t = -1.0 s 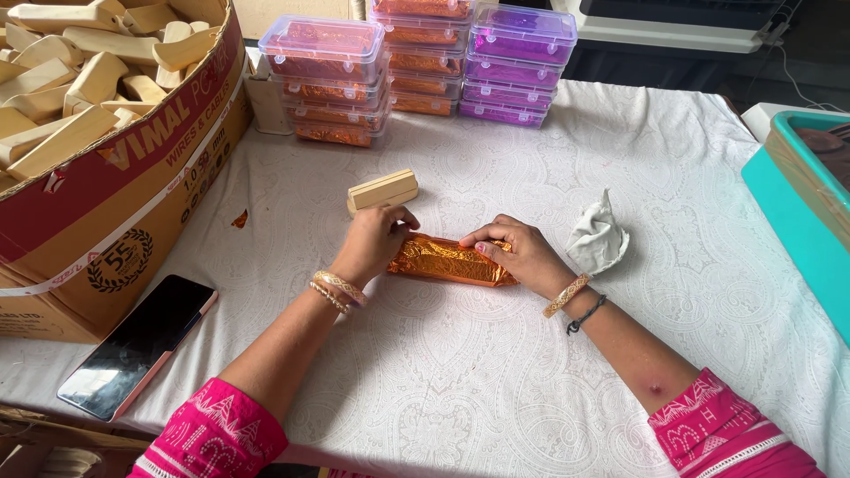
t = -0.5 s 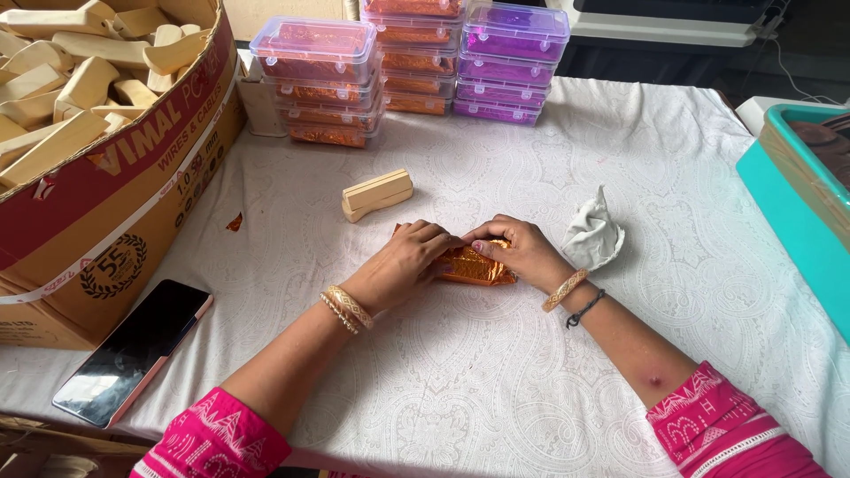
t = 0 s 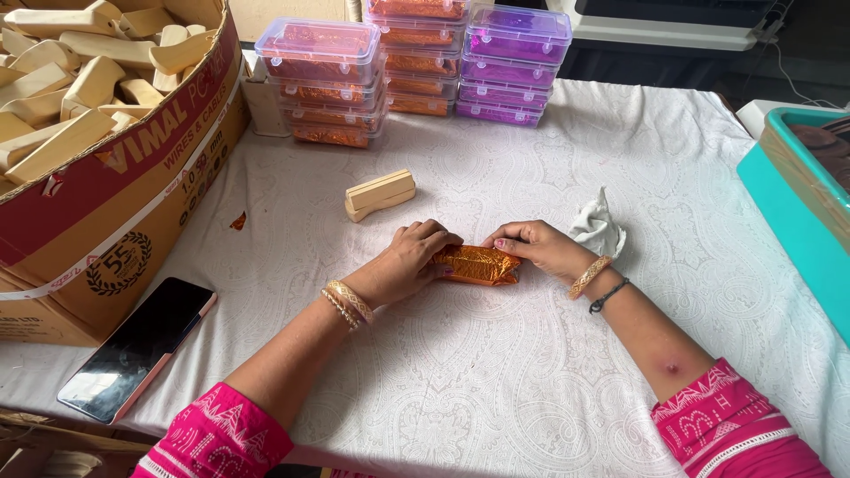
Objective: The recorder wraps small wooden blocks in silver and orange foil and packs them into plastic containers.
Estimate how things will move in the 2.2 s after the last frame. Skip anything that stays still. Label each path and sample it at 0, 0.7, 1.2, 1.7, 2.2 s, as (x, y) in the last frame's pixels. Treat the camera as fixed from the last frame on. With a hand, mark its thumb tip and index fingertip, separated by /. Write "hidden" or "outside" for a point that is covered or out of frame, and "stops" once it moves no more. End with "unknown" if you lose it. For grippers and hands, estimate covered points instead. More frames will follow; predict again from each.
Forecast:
orange foil-wrapped block: (460, 263) (457, 262) (461, 256) (466, 245) (466, 243)
left hand: (446, 272)/(464, 244) (444, 268)/(456, 243) (447, 274)/(449, 235) (450, 261)/(444, 239) (450, 242)/(432, 238)
right hand: (495, 244)/(483, 248) (472, 294)/(471, 244) (477, 278)/(476, 243) (484, 256)/(489, 242) (490, 235)/(488, 242)

